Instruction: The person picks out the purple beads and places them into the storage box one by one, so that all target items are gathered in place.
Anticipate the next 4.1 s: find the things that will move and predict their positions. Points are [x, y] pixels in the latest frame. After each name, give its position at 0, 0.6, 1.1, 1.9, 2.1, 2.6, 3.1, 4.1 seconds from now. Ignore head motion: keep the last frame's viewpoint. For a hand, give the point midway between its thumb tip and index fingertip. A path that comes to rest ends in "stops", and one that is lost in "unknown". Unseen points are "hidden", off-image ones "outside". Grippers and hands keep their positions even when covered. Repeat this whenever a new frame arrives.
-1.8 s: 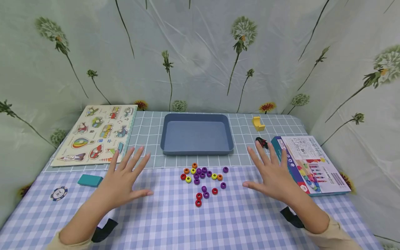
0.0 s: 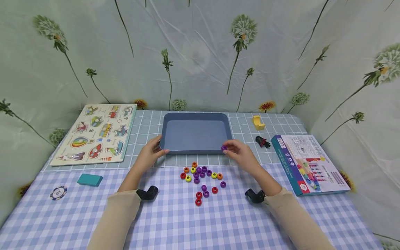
purple bead: [224, 148] [206, 132] stops
purple bead: [204, 169] [204, 169] [204, 169] [204, 169] [204, 169] [205, 157] [210, 135] [210, 135]
right hand: [221, 149] [204, 132] [202, 131] [201, 169] [201, 171] [202, 158] [207, 136] [205, 157]

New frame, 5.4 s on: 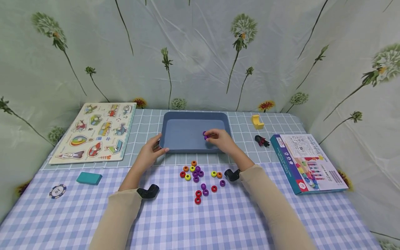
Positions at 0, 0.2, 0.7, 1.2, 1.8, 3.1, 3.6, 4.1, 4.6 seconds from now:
purple bead: [201, 173] [201, 173] [201, 173] [201, 173] [201, 173] [210, 135] stops
purple bead: [198, 169] [198, 169] [198, 169] [198, 169] [198, 169] [198, 169] [198, 169] [197, 167] [204, 140]
right hand: [203, 138] [202, 138] [203, 137] [198, 164] [197, 175] [206, 133] [195, 158] [193, 169] [201, 142]

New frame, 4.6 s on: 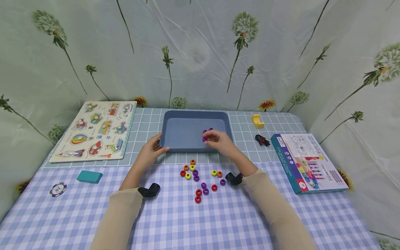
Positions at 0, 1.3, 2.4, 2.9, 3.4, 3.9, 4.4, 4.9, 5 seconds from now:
purple bead: [205, 139] hidden [215, 144] stops
purple bead: [196, 173] [196, 173] [196, 168] [208, 132] [210, 136] stops
purple bead: [196, 178] [196, 178] [196, 178] [196, 178] [196, 178] [196, 178] [196, 178] [196, 176] [196, 168]
right hand: [201, 141] [200, 146] [192, 170] [206, 134] [206, 136] [201, 143] [193, 178] [192, 178] [193, 170]

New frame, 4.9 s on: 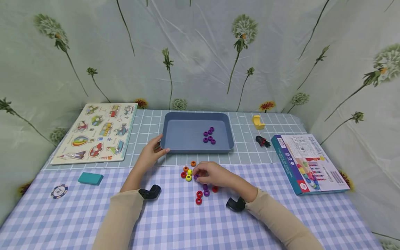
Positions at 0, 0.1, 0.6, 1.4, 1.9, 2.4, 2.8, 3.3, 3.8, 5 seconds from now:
purple bead: [196, 177] [197, 169] [207, 138] [210, 143] stops
purple bead: [205, 187] [205, 187] [205, 187] [205, 187] [205, 187] [205, 186] [205, 175] [211, 138] [210, 139] [207, 145]
right hand: [193, 179] [194, 171] [205, 138] [206, 137] [202, 165] [200, 188] [201, 178] [208, 139] [206, 139] [219, 184]

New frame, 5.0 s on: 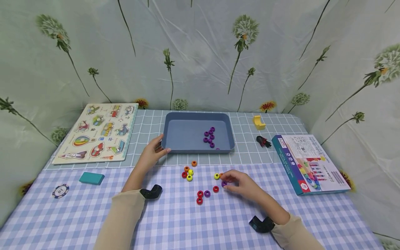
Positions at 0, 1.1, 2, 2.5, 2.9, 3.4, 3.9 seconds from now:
purple bead: [224, 184] [215, 135] [211, 137] [212, 137] [212, 137] [212, 137] hidden
purple bead: [207, 194] [207, 194] [207, 194] [207, 194] [207, 194] [207, 186] [210, 137]
right hand: [220, 184] [214, 136] [208, 133] [209, 164] [205, 193] [203, 188] [207, 138]

